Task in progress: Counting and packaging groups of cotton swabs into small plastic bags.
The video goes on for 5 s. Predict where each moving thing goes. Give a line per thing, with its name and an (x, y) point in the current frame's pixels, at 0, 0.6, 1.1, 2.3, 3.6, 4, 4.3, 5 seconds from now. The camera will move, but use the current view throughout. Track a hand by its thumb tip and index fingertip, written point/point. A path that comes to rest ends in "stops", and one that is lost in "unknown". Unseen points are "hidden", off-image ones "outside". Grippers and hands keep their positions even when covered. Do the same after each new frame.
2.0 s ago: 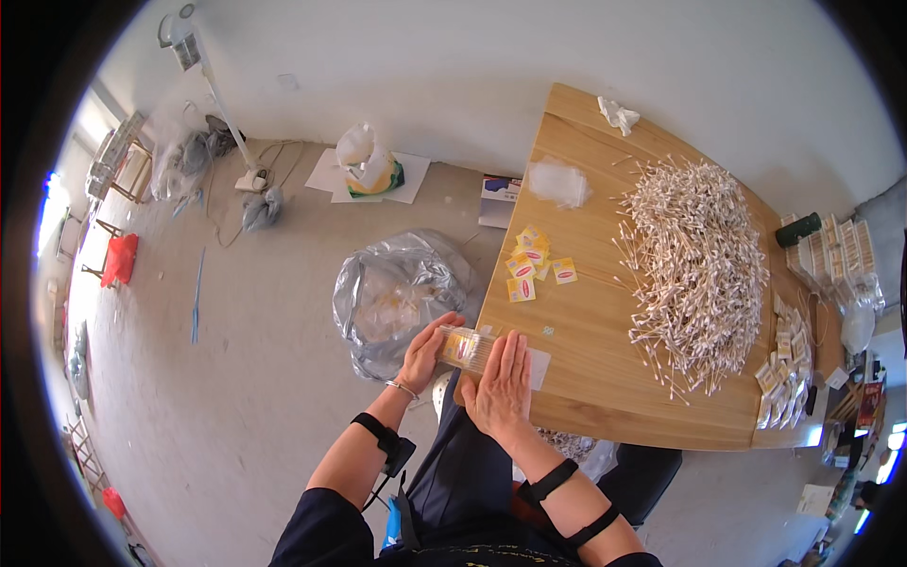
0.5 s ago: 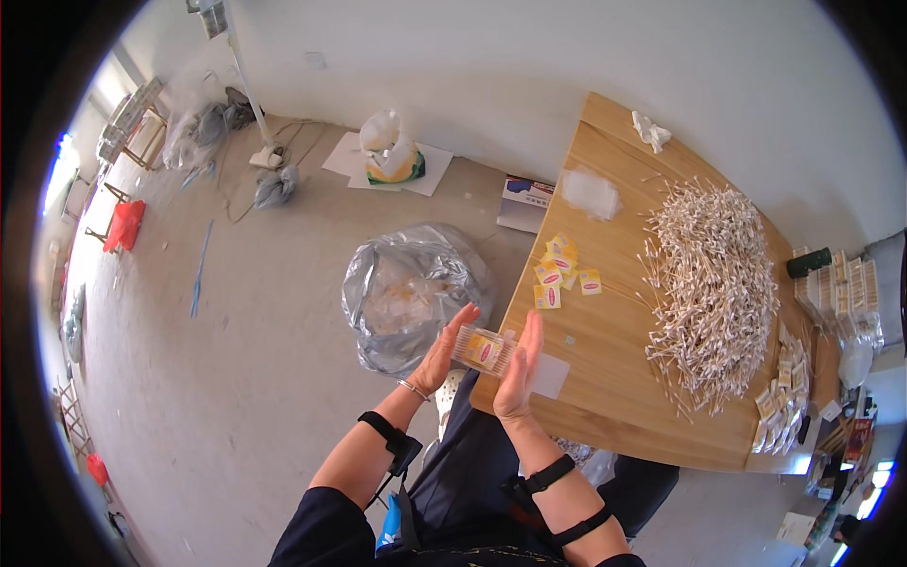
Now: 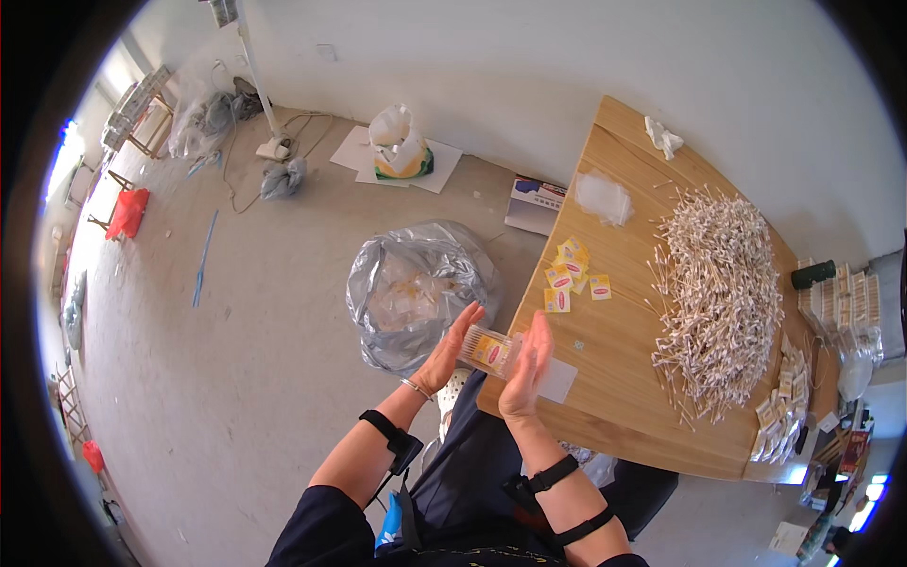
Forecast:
small clear bag of cotton swabs with yellow label: (488, 350) (464, 338) (481, 344) stops
small bunch of cotton swabs: hidden hidden (614, 368) (608, 397) (615, 395) (618, 397) (612, 397) (611, 390)
left hand: (453, 330)/(475, 303) (508, 353)/(513, 325) (588, 389)/(610, 365) (596, 397)/(603, 392) (599, 400)/(612, 388) (603, 399)/(621, 374) (599, 401)/(613, 371) (602, 404)/(612, 369)
right hand: (533, 346)/(542, 315) (656, 395)/(686, 390) (610, 389)/(616, 376) (649, 370)/(651, 363) (640, 396)/(645, 391) (645, 329)/(653, 314) (631, 332)/(632, 321) (645, 377)/(645, 364)

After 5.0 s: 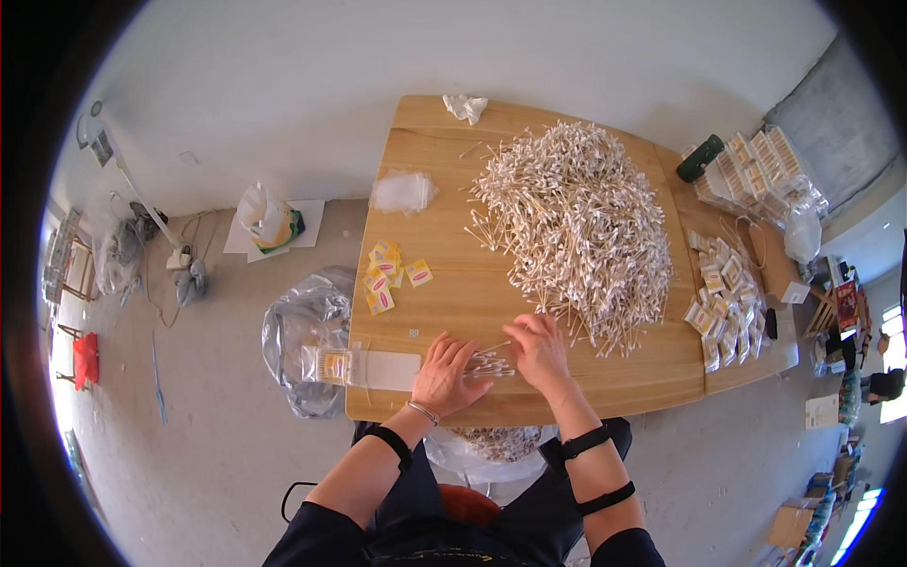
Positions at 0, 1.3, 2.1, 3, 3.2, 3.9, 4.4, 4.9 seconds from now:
small bunch of cotton swabs: (486, 364) (485, 366) (475, 364) (466, 363) (469, 363) (465, 362) (468, 363) (467, 377)
left hand: (484, 380)/(476, 344) (476, 382)/(472, 346) (478, 383)/(474, 345) (473, 388)/(456, 342) (475, 393)/(453, 338) (448, 377)/(441, 337) (456, 367)/(451, 340) (472, 403)/(474, 389)
right hand: (523, 338)/(515, 326) (520, 383)/(525, 360) (507, 364)/(514, 338) (485, 366)/(484, 362) (484, 358)/(485, 355) (493, 358)/(494, 359) (497, 353)/(505, 349) (502, 398)/(510, 399)

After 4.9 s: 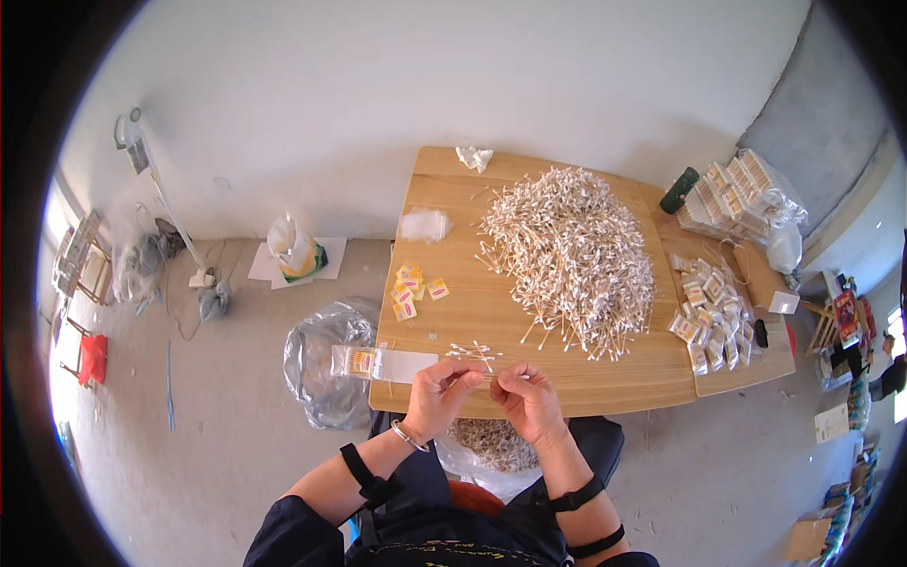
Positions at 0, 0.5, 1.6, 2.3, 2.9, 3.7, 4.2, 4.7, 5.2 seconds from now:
single cotton swab: (488, 374) (481, 385) (478, 382) (481, 384) (480, 385) (473, 390) (475, 404) (472, 413) (470, 405)
left hand: (479, 379)/(481, 370) (477, 375)/(479, 377) (479, 381)/(483, 384) (477, 381)/(484, 383) (473, 378)/(483, 378) (466, 375)/(475, 379) (474, 411)/(479, 410) stops
right hand: (503, 377)/(510, 377) (487, 389)/(484, 390) (484, 395)/(475, 399) (492, 394)/(483, 407) (494, 391)/(484, 411) (481, 395)/(479, 405) (481, 414)/(479, 424) (478, 419)/(474, 433) (474, 411)/(468, 423)

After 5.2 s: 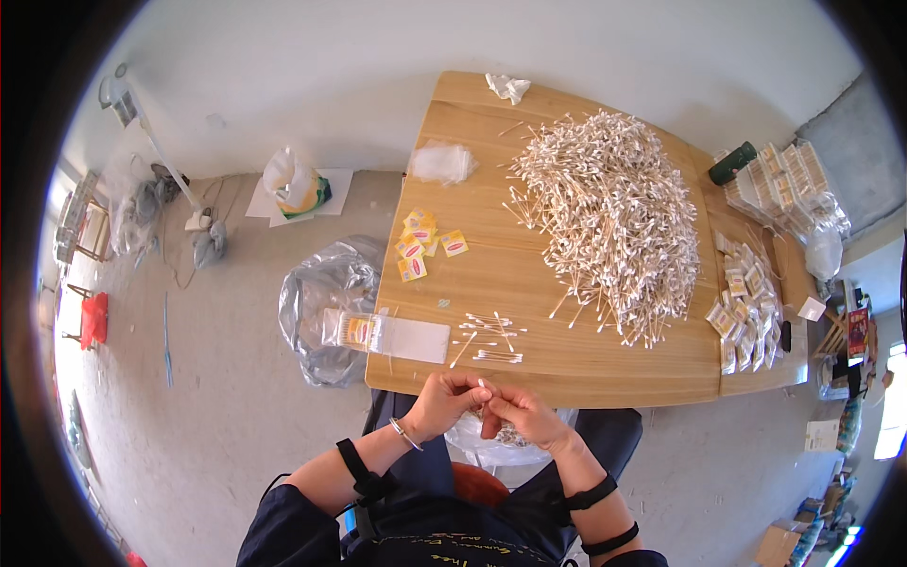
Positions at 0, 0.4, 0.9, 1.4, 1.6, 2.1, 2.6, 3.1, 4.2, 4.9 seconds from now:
left hand: (486, 391)/(490, 392) (456, 367)/(448, 355) (484, 358)/(484, 354) (483, 371)/(482, 360) (475, 356)/(471, 340) (468, 336)/(471, 328) (501, 373)/(492, 323) (489, 356)/(487, 330) (447, 331)/(451, 308) (449, 331)/(451, 309)
right hand: (489, 399)/(481, 410) (508, 345)/(514, 347) (538, 343)/(544, 341) (509, 347)/(511, 345) (507, 346)/(506, 339) (504, 353)/(501, 347) (533, 321)/(531, 311) (534, 339)/(533, 333) (463, 370)/(479, 328) (462, 377)/(481, 328)

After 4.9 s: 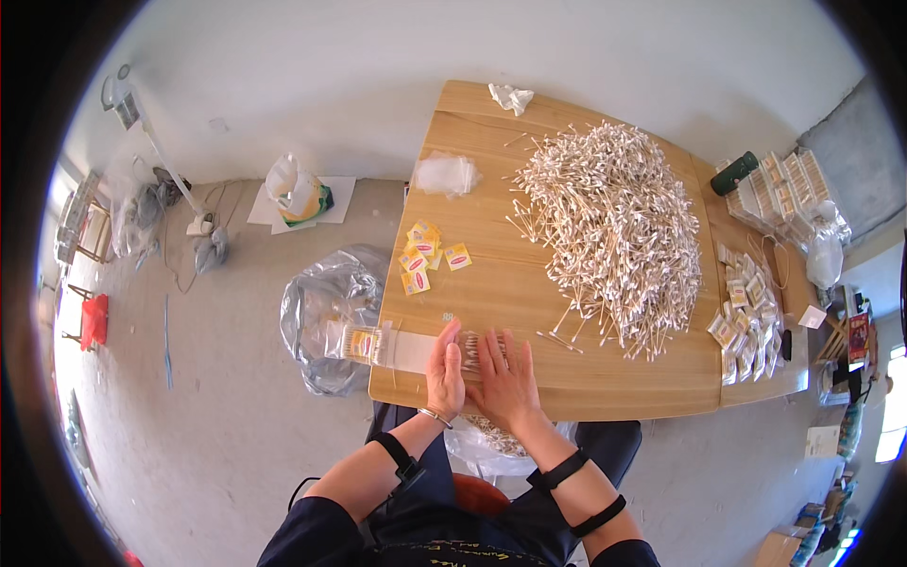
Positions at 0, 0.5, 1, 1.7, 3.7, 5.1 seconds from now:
right hand: (465, 389)/(484, 341) (476, 363)/(491, 320) (497, 354)/(491, 346) (468, 384)/(479, 346) (488, 379)/(489, 371) (467, 396)/(481, 353)

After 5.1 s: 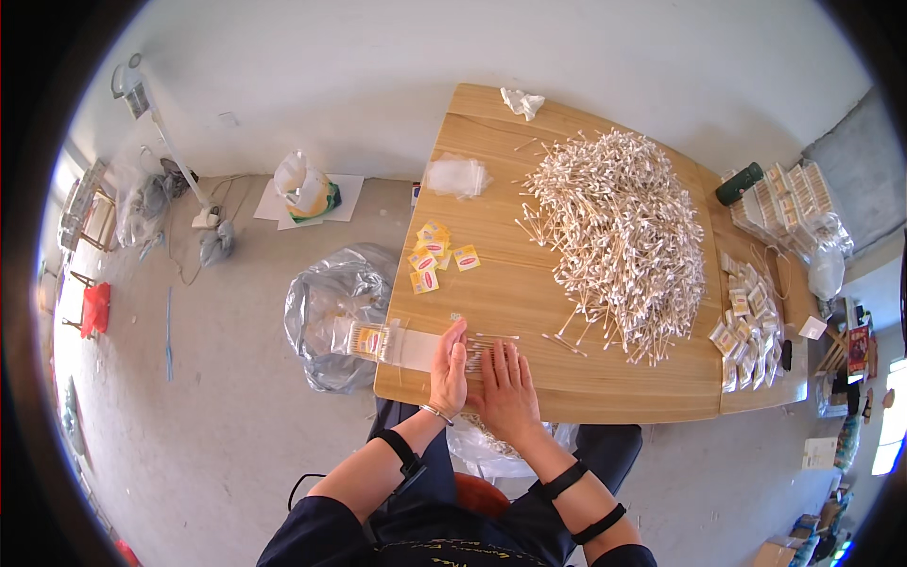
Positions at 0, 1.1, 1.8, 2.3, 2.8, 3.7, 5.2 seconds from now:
left hand: (457, 343)/(460, 322) (453, 343)/(454, 319) (448, 339)/(454, 317) (448, 339)/(456, 317) (446, 331)/(455, 310) (443, 334)/(453, 318) (492, 350)/(503, 348)
right hand: (471, 395)/(487, 353) (483, 359)/(493, 336) (503, 336)/(506, 315) (501, 342)/(498, 327) (495, 341)/(492, 329) (488, 368)/(489, 361) (492, 370)/(493, 369)

